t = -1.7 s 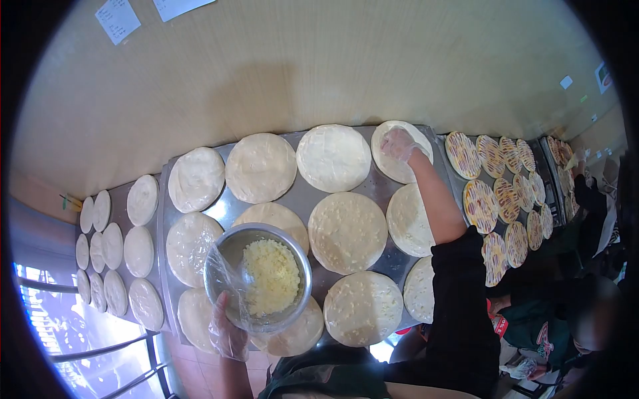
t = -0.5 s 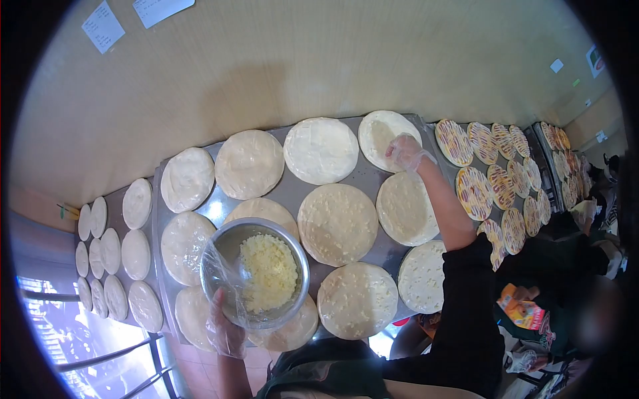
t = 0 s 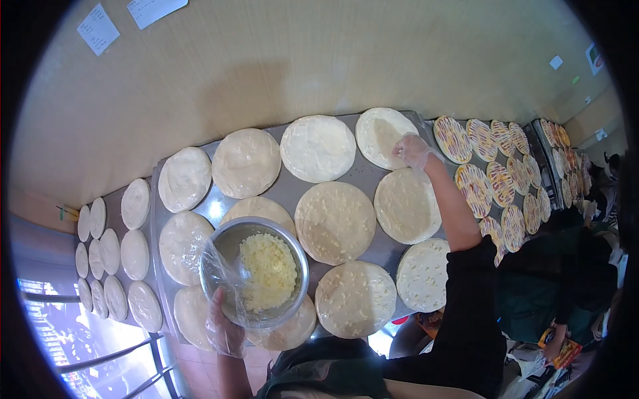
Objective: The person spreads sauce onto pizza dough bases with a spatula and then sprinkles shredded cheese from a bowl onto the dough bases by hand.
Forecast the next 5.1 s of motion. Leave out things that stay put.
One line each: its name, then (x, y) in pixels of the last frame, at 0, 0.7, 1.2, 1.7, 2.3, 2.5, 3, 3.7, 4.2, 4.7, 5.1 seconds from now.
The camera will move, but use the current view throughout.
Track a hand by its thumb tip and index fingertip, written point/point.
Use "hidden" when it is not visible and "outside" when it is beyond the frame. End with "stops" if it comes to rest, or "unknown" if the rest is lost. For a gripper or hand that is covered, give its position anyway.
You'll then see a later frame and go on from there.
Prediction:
left hand: (215, 294)/(226, 282) (221, 292)/(231, 281) (216, 288)/(232, 279) (218, 285)/(230, 275) (220, 286)/(226, 275) (214, 287)/(227, 277) (216, 291)/(226, 281) (212, 295)/(223, 283) (212, 297)/(223, 285) (209, 303)/(217, 291) (219, 302)/(224, 289)
right hand: (396, 154)/(395, 153) (417, 141)/(414, 140) (415, 126)/(413, 125) (409, 106)/(405, 108) (408, 121)/(408, 121) (413, 125)/(413, 126) (414, 142)/(412, 141) (400, 150)/(394, 149) (399, 157)/(396, 155) (395, 145)/(391, 144) (369, 128)/(368, 127)

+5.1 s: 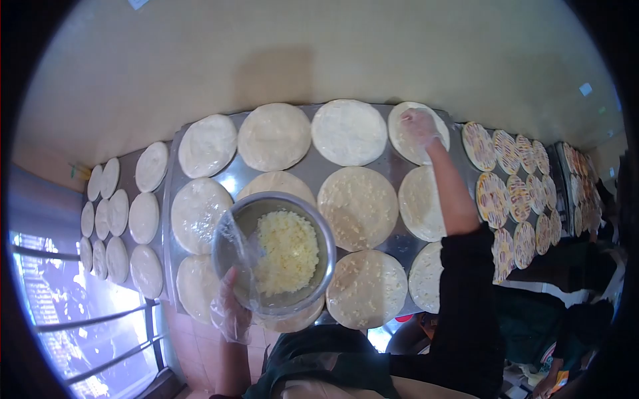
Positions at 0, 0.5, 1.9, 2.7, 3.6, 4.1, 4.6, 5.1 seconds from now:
steel bowl of shredded cheese: (275, 254) (283, 250) (279, 247) (274, 242) stops
left hand: (230, 273)/(236, 260) (238, 268)/(249, 259) (239, 264)/(245, 253) (233, 260)/(240, 250) stops
right hand: (402, 120)/(402, 119) (301, 247)/(303, 242) (430, 126)/(426, 123) (422, 131)/(419, 131) (417, 115)/(416, 115) (431, 116)/(431, 118) (431, 114)/(429, 116) (426, 107)/(429, 113)

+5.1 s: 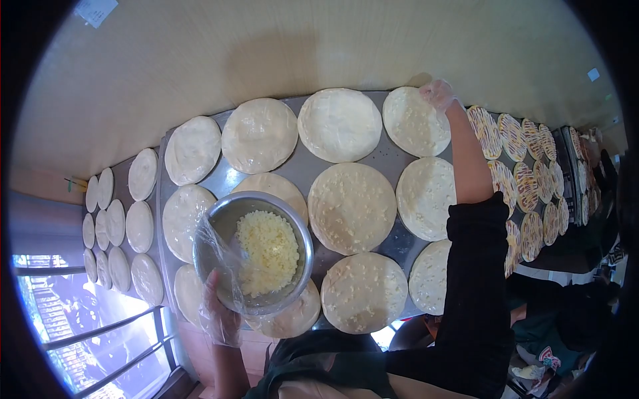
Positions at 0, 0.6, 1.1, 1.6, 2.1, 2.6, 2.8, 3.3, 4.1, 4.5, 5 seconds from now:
steel bowl of shredded cheese: (254, 252) (234, 257) (203, 268) (202, 271) (200, 276) (200, 280) (199, 282) (194, 287) (201, 285) (201, 284) (208, 284)
left hand: (211, 276)/(221, 264) (194, 280)/(205, 267) (171, 292)/(179, 280) (169, 295)/(178, 283) (170, 300)/(176, 286) (171, 305)/(177, 291) (170, 306)/(176, 292) (167, 313)/(171, 298) (173, 310)/(174, 294) (170, 308)/(178, 292) (176, 306)/(181, 291)
right hand: (423, 91)/(427, 98) (343, 87)/(338, 89) (321, 85)/(321, 84) (310, 101)/(311, 100) (308, 116)/(307, 118) (307, 115)/(302, 114) (307, 119)/(305, 117) (315, 133)/(316, 132) (327, 144)/(327, 140) (342, 147)/(340, 144) (359, 139)/(356, 136)

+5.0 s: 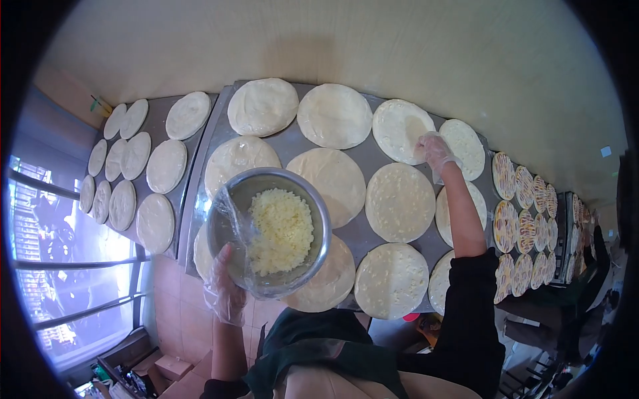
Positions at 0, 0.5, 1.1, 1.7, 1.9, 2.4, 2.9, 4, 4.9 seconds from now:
steel bowl of shredded cheese: (270, 232) (282, 241) (266, 245) (331, 210) (356, 196) (322, 199) (283, 219) (277, 218) (276, 219)
left hand: (226, 249)/(227, 235) (239, 249)/(238, 235) (226, 251)/(227, 235) (286, 216)/(297, 212) (317, 195)/(321, 193) (283, 209)/(287, 201) (244, 238)/(247, 224) (239, 238)/(244, 226) (238, 242)/(242, 229)
right hand: (422, 149)/(419, 145) (295, 253)/(287, 248) (274, 250)/(274, 244) (343, 191)/(333, 184) (379, 169)/(361, 164) (433, 120)/(429, 116) (419, 127)/(416, 126) (404, 111)/(402, 113) (416, 111)/(415, 113)

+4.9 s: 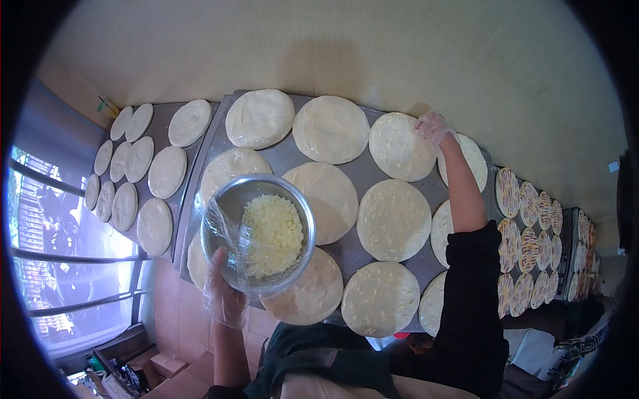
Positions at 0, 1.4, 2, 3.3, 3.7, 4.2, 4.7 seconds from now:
steel bowl of shredded cheese: (259, 233) (251, 228) (253, 227) (245, 229) (243, 231) (239, 236) (235, 240)
left hand: (219, 253)/(226, 240) (212, 244)/(221, 234) (213, 244)/(223, 233) (204, 247)/(216, 236) (202, 250)/(210, 235) (198, 255)/(207, 241) (195, 260)/(208, 247)
right hand: (415, 124)/(413, 126) (424, 123)/(424, 121) (432, 126)/(431, 129) (435, 148)/(433, 147) (431, 161)/(426, 161) (420, 170)/(420, 169) (412, 155)/(408, 158)

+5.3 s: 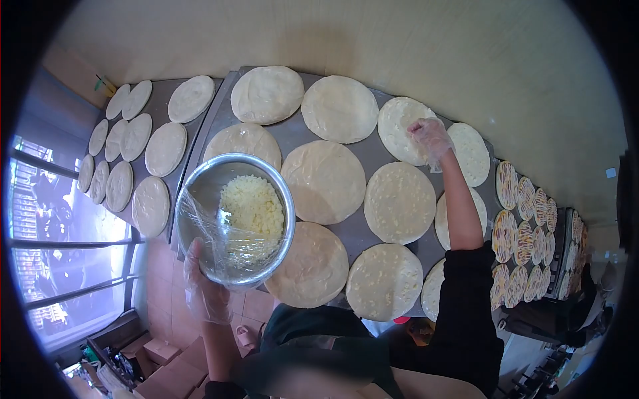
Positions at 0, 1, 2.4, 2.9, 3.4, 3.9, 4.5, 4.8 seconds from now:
steel bowl of shredded cheese: (235, 220) (227, 221) (216, 232) (217, 233) (216, 236) (209, 252) (218, 278) (212, 303)
left hand: (194, 245)/(206, 231) (190, 248)/(199, 233) (180, 262)/(191, 247) (180, 263)/(193, 246) (180, 267)/(190, 249) (172, 289)/(181, 266) (180, 290)/(191, 285) (174, 296)/(189, 294)
right hand: (413, 134)/(411, 132) (413, 112)/(410, 110) (417, 110)/(416, 110) (419, 110)/(418, 112) (410, 141)/(404, 135) (387, 164)/(380, 160) (236, 288)/(227, 274) (210, 325)/(201, 313)

